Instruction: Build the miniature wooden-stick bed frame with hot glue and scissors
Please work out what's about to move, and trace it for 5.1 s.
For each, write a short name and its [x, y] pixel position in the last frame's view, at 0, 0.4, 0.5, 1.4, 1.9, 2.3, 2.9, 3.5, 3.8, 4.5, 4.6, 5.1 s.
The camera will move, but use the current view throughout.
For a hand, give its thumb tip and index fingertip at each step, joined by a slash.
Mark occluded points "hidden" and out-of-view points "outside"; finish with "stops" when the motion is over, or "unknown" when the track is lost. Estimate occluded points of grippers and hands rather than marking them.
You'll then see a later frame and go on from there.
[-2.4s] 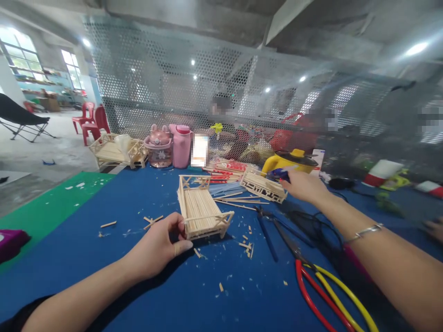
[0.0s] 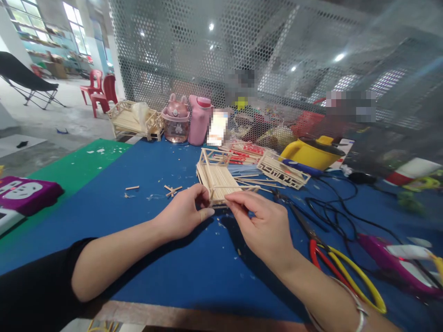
short wooden stick piece: [224, 197] [217, 196] [216, 196] [215, 197] [220, 197] [223, 196] [248, 211] [269, 224] [289, 237] hidden hidden hidden
left hand: [212, 210]/[208, 204] [210, 210]/[206, 205] [210, 210]/[206, 205] [211, 211]/[206, 206] [210, 211]/[205, 206] [211, 210]/[206, 206] [210, 206]/[207, 198] [209, 203]/[205, 192] [203, 209]/[196, 196] [324, 264]/[314, 260] [326, 269]/[316, 263] [309, 248]/[305, 247]
right hand: [233, 200]/[223, 199] [226, 200]/[213, 196] [225, 199]/[213, 196] [222, 197]/[214, 195] [223, 200]/[217, 194] [226, 199]/[221, 193] [285, 223]/[283, 226] [273, 224]/[270, 230] [305, 245]/[294, 230] [330, 252]/[314, 235] [333, 247]/[312, 236] [329, 237]/[315, 237]

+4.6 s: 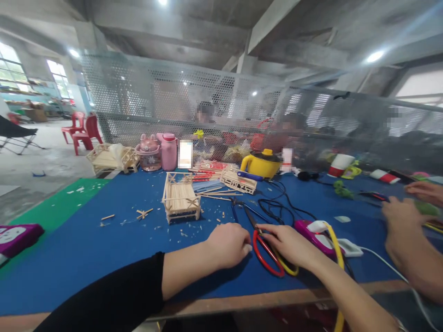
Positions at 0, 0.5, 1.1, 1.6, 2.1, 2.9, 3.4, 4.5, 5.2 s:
scissors with red and yellow handles: [257, 230] [257, 230] [257, 230] [257, 230] [255, 229] [228, 227] [218, 232] [230, 232] [245, 223]
short wooden stick piece: hidden hidden [223, 233] [220, 227] [221, 229] [211, 206] [212, 213] [216, 223] [218, 224]
left hand: [251, 247]/[249, 246] [228, 232]/[233, 233] [222, 237]/[226, 241] [218, 229]/[218, 228] [218, 231]/[220, 235] [206, 208]/[207, 215] [208, 212]/[209, 223] [213, 224]/[215, 224] [219, 227]/[225, 235]
right hand: [262, 232]/[254, 227] [245, 222]/[242, 225] [222, 229]/[222, 233] [218, 226]/[221, 239] [249, 231]/[249, 229] [215, 240]/[219, 219] [214, 251]/[208, 223] [216, 238]/[216, 231] [219, 227]/[232, 214]

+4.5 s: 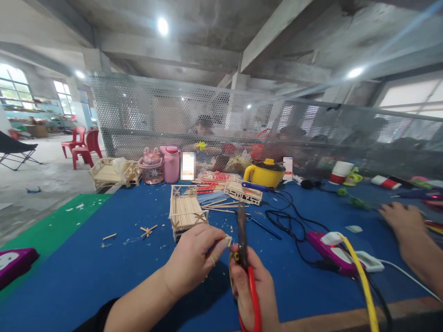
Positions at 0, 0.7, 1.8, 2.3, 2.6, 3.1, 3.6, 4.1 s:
scissors with red and yellow handles: [243, 250] [259, 238] [240, 245] [239, 247] [239, 250] [241, 233] [242, 223] [233, 243]
left hand: [226, 241]/[228, 242] [234, 245]/[240, 254] [229, 239]/[232, 246] [226, 248]/[237, 249] [227, 239]/[231, 253] [229, 240]/[225, 241] [229, 243]/[233, 241] [219, 230]/[228, 233]
right hand: [231, 258]/[228, 249] [234, 245]/[243, 229] [233, 289]/[232, 242] [229, 290]/[231, 243] [232, 265]/[228, 254] [230, 244]/[231, 235] [228, 234]/[229, 220] [223, 272]/[225, 235]

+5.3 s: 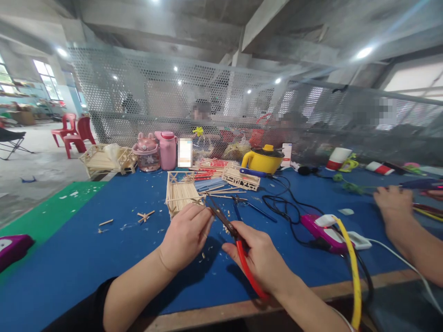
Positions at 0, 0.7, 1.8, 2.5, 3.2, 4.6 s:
scissors with red and yellow handles: [233, 231] [243, 223] [251, 224] [254, 219] stops
short wooden stick piece: hidden [217, 213] [224, 219] [197, 223] [178, 207] [180, 207]
left hand: [214, 219]/[216, 222] [219, 214]/[222, 223] [228, 220]/[229, 232] [205, 224]/[206, 237] [171, 218]/[172, 210] [170, 216]/[172, 200]
right hand: [223, 244]/[226, 235] [233, 231]/[235, 231] [245, 235]/[251, 228] [200, 222]/[196, 224] [181, 207]/[177, 208] [183, 209]/[180, 209]

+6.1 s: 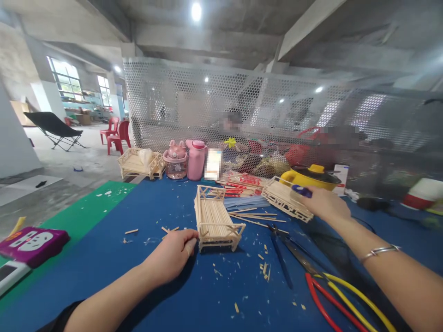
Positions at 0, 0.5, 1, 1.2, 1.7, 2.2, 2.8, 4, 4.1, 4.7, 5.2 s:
blue hot glue gun: hidden [299, 194] [309, 195] [294, 244] [254, 242] [250, 239] [251, 240] [308, 187] [307, 189] [301, 198] [301, 198]
short wooden stick piece: hidden hidden hidden hidden hidden hidden hidden [188, 219] [190, 224] [214, 258] [217, 264]
left hand: [197, 239]/[204, 248] [199, 240]/[201, 252] [198, 242]/[205, 250] [197, 243]/[205, 249] [195, 243]/[200, 251] [195, 243]/[201, 250] [195, 244]/[201, 249] [189, 223]/[186, 213] [192, 228]/[190, 220] [214, 258]/[214, 256] [212, 257]/[220, 251]

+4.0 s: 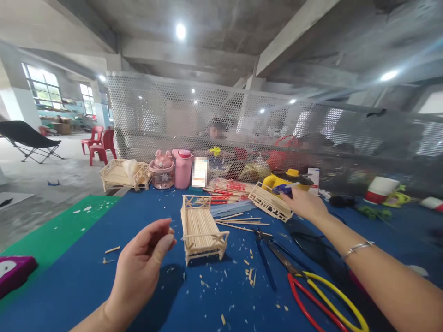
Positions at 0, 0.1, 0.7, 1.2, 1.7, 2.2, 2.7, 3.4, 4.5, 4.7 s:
wooden-stick bed frame with slatted deck: [202, 230] [202, 230] [202, 230] [202, 230] [202, 230] [194, 224] stops
blue hot glue gun: [284, 190] [284, 192] [280, 200] stops
short wooden stick piece: [171, 230] [173, 235] [196, 268] [200, 273] [206, 252] [191, 241] [191, 242] [192, 243] stops
left hand: [171, 234]/[169, 224] [174, 239]/[173, 230] [196, 267]/[197, 266] [194, 267]/[204, 259] [178, 243]/[177, 232] [182, 254]/[187, 242] [183, 256]/[185, 242] [183, 255]/[185, 242] [189, 249]/[190, 243] [188, 253]/[190, 242]

